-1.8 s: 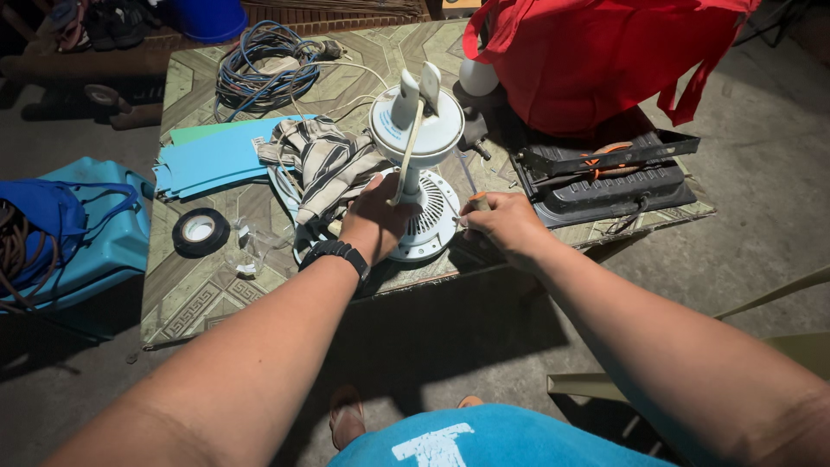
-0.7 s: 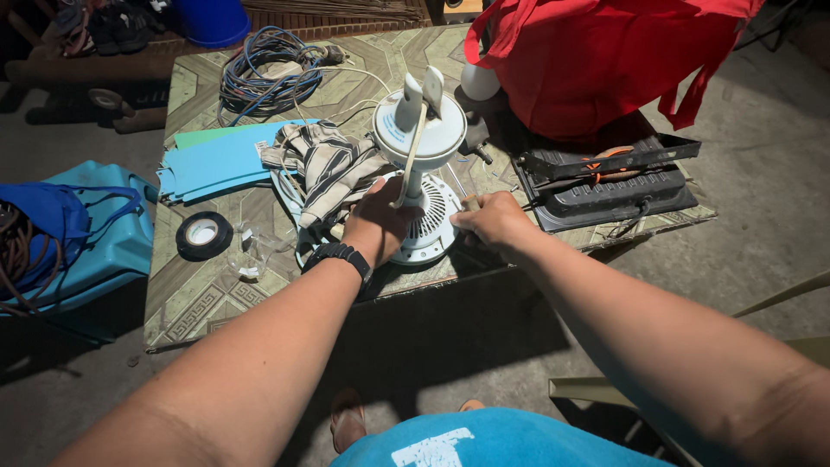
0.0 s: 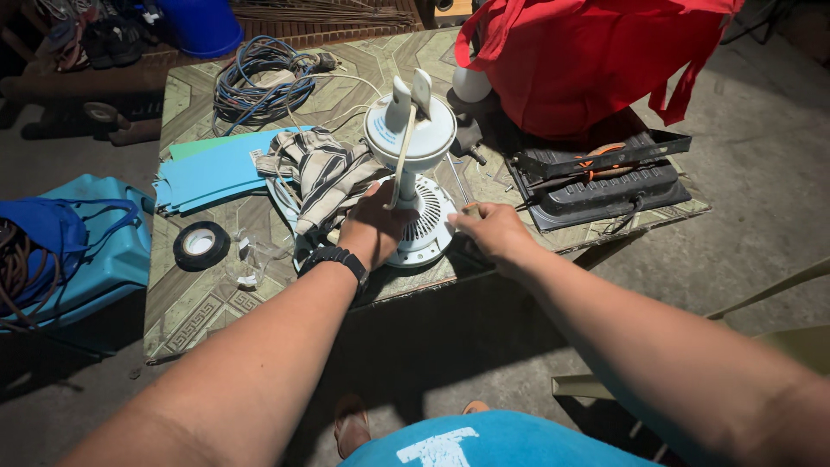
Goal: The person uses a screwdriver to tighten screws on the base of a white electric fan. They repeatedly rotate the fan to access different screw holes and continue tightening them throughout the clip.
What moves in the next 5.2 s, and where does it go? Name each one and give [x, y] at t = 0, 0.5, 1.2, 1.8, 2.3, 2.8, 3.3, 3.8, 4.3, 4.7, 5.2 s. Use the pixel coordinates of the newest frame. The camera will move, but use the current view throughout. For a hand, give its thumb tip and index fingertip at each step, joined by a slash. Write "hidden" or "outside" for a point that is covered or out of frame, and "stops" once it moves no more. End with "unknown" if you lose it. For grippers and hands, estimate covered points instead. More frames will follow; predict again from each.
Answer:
orange-capped screwdriver: [472, 209] [533, 196] [525, 211] [523, 210] [476, 191] [475, 189] [469, 189] [465, 186] [467, 183] [470, 180] [468, 186]
right hand: [452, 218]/[455, 221] [545, 213]/[553, 193] [529, 216]/[540, 201] [528, 214]/[540, 195] [487, 178]/[487, 156] [473, 174]/[491, 150] [460, 177]/[480, 147] [456, 179]/[460, 147] [460, 166]/[479, 146] [465, 162]/[491, 147] [459, 167]/[466, 138]

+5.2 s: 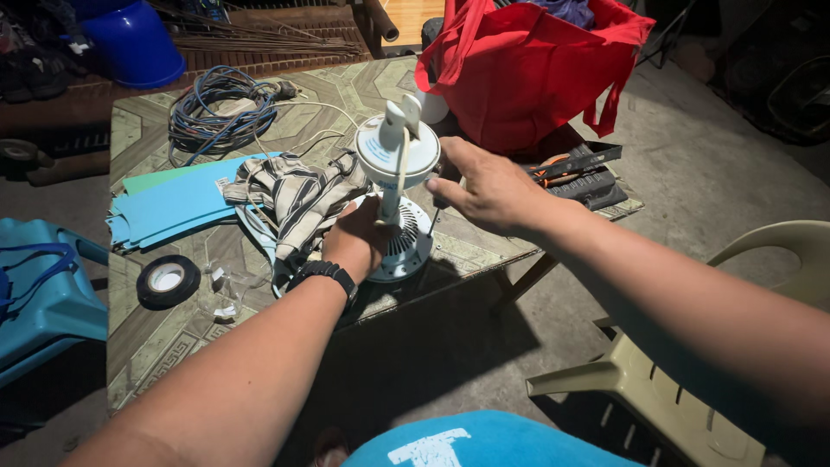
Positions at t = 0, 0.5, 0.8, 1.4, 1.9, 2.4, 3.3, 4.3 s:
right hand: [431, 181]/[435, 155] [441, 188]/[431, 148] [437, 182]/[438, 157] [432, 186]/[424, 152] [436, 182]/[449, 148] [437, 184]/[447, 159] [432, 179]/[451, 159] [443, 198]/[454, 167]

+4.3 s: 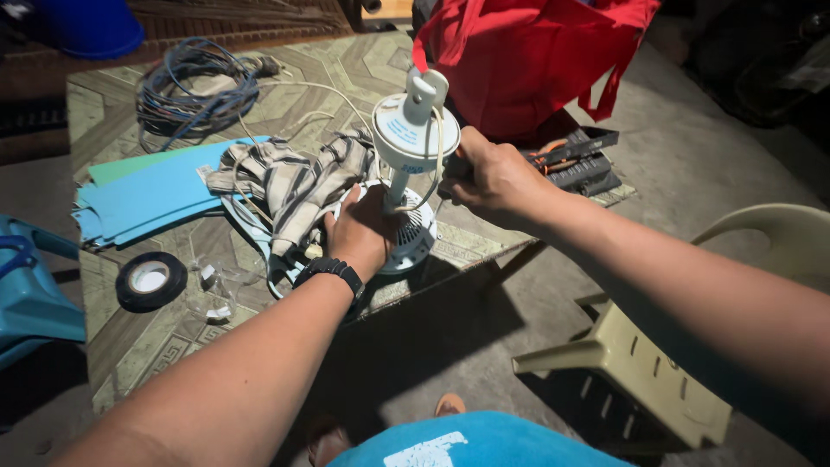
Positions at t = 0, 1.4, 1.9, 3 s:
white electric fan body: [402, 179] [395, 178] [388, 181] [378, 189]
orange-capped screwdriver: [449, 184] [524, 162] [501, 201] hidden
left hand: [404, 220]/[393, 203] [410, 212]/[380, 189] [407, 205]/[384, 184] [398, 224]/[366, 195]
right hand: [451, 186]/[462, 154] [537, 172]/[552, 162] [492, 219]/[496, 215] [414, 162]/[410, 153]

